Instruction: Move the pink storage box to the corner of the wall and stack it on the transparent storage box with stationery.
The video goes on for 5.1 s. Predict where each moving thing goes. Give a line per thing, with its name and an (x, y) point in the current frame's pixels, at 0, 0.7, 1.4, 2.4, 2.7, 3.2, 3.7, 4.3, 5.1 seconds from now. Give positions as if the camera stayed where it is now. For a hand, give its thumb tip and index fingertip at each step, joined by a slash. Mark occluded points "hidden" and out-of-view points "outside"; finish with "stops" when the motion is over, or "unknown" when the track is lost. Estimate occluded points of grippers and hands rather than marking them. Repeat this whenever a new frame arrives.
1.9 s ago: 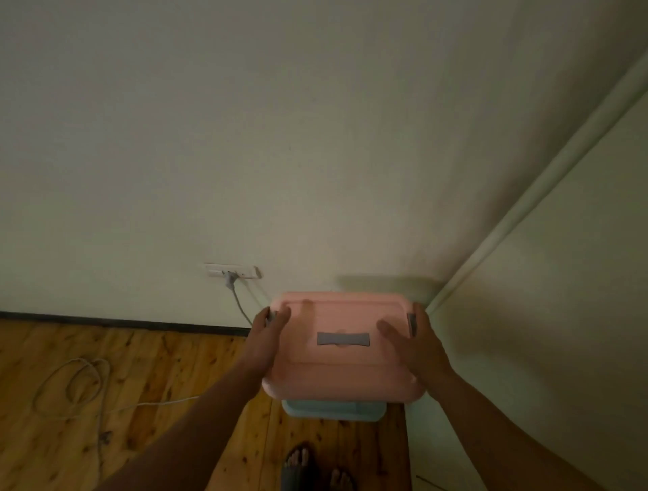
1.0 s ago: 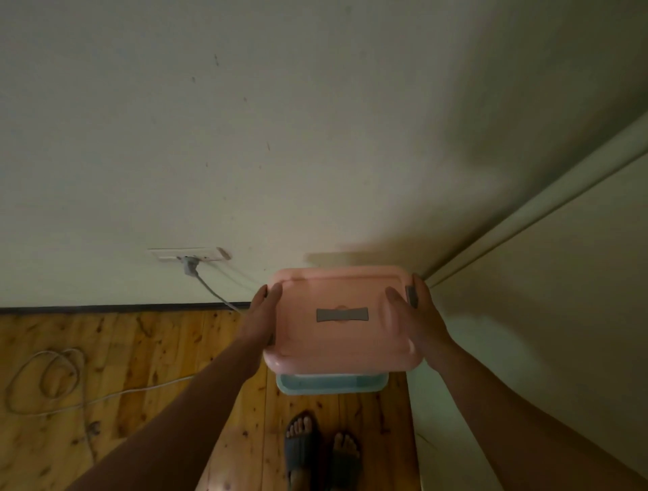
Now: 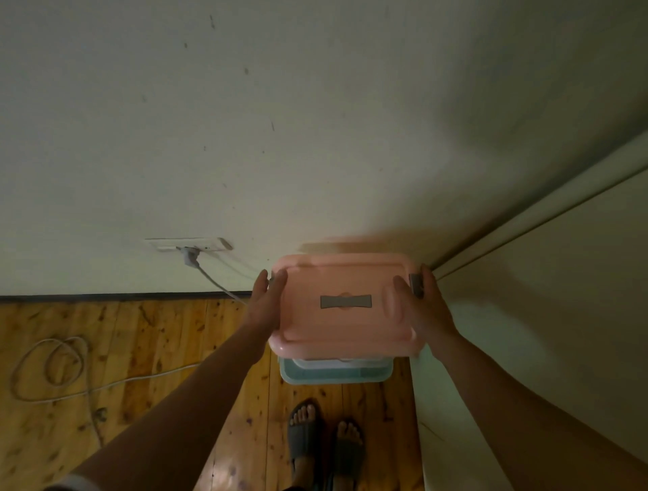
left hand: (279, 270)/(267, 268) (277, 256)/(257, 247) (305, 253)/(272, 219) (449, 446)/(429, 317) outside unknown
right hand: (398, 276)/(424, 262) (412, 267)/(438, 249) (437, 262)/(462, 230) outside unknown

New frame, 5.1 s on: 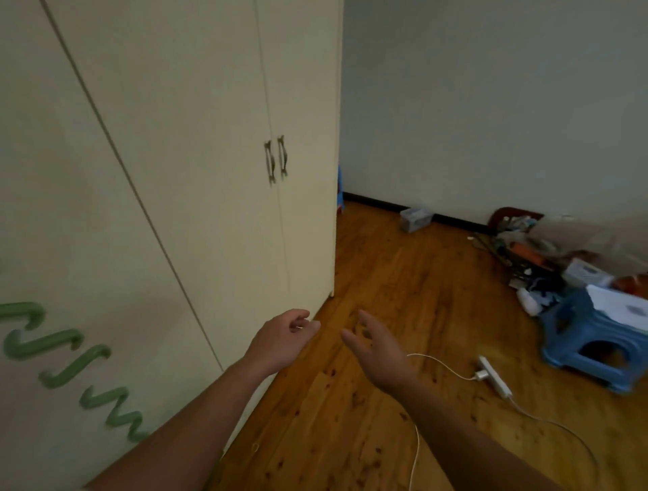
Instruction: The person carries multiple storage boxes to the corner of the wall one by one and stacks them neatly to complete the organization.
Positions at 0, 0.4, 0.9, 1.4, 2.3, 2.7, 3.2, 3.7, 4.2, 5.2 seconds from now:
left hand: (318, 318)/(310, 309) (364, 285)/(354, 278) (364, 234)/(359, 232) (378, 201)/(375, 201) (442, 164)/(437, 165) (444, 152)/(440, 154) (444, 137)/(440, 139) (461, 133)/(456, 136) (457, 134)/(453, 137) (437, 136)/(431, 140)
right hand: (341, 328)/(359, 306) (382, 295)/(398, 282) (381, 238)/(398, 233) (393, 204)/(409, 203) (456, 166)/(465, 167) (459, 148)/(469, 148) (459, 132)/(468, 133) (478, 131)/(482, 133) (473, 130)/(475, 133) (448, 138)/(446, 141)

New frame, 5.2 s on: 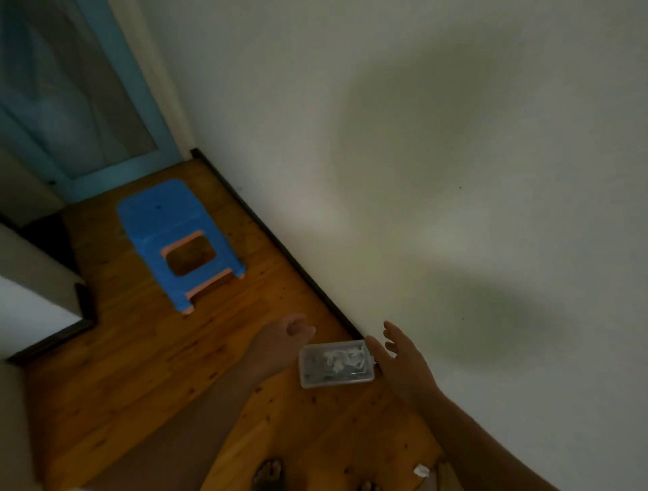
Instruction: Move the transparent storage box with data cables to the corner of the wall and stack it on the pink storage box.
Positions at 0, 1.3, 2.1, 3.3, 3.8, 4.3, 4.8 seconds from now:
transparent storage box with data cables: (336, 363) (337, 364) (337, 367) (332, 360) (314, 335) (267, 312) (218, 325)
left hand: (311, 324)/(305, 312) (308, 354)/(299, 346) (314, 357)/(309, 356) (293, 343)/(284, 347) (260, 312)/(253, 320) (176, 291)/(179, 296) (91, 336)/(105, 343)
right hand: (366, 337)/(383, 318) (356, 355)/(359, 347) (354, 354)/(361, 350) (354, 342)/(367, 339) (342, 306)/(362, 300) (288, 277)/(315, 272) (227, 274)/(257, 270)

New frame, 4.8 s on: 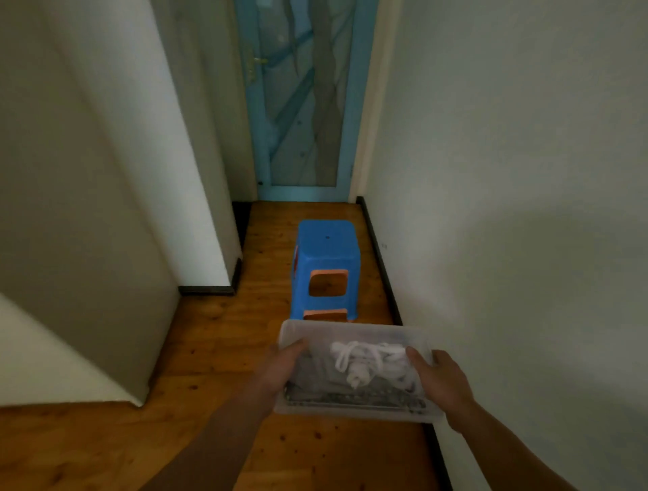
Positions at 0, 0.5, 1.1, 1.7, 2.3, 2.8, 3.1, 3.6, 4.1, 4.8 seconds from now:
transparent storage box with data cables: (356, 371) (289, 378) (108, 412) outside outside outside outside outside outside outside
left hand: (306, 337)/(302, 343) (222, 364)/(219, 377) outside/(0, 446) outside outside outside outside outside outside outside
right hand: (408, 345)/(422, 351) (332, 334)/(334, 342) (153, 348)/(179, 347) outside outside outside outside outside outside outside

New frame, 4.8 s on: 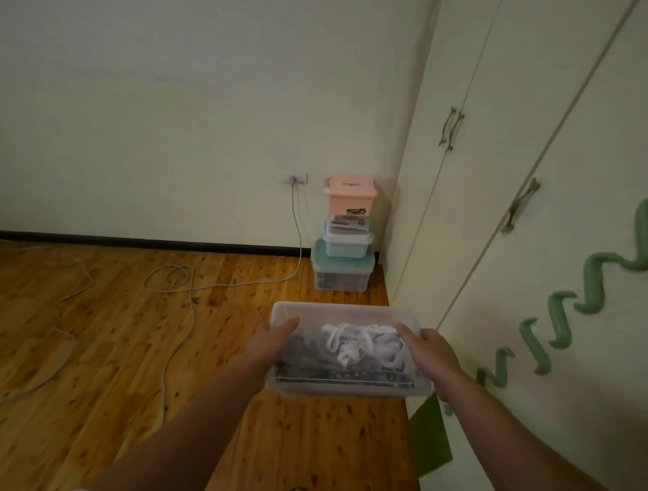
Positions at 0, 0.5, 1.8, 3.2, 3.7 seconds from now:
transparent storage box with data cables: (347, 348) (320, 266) (352, 181) (352, 158) (352, 161)
left hand: (294, 316)/(286, 323) (278, 240)/(271, 249) (325, 161)/(316, 174) (332, 147)/(325, 157) (332, 149)/(324, 159)
right hand: (400, 321)/(406, 333) (362, 243)/(371, 256) (378, 163)/(382, 178) (372, 147)/(375, 157) (372, 150)/(376, 159)

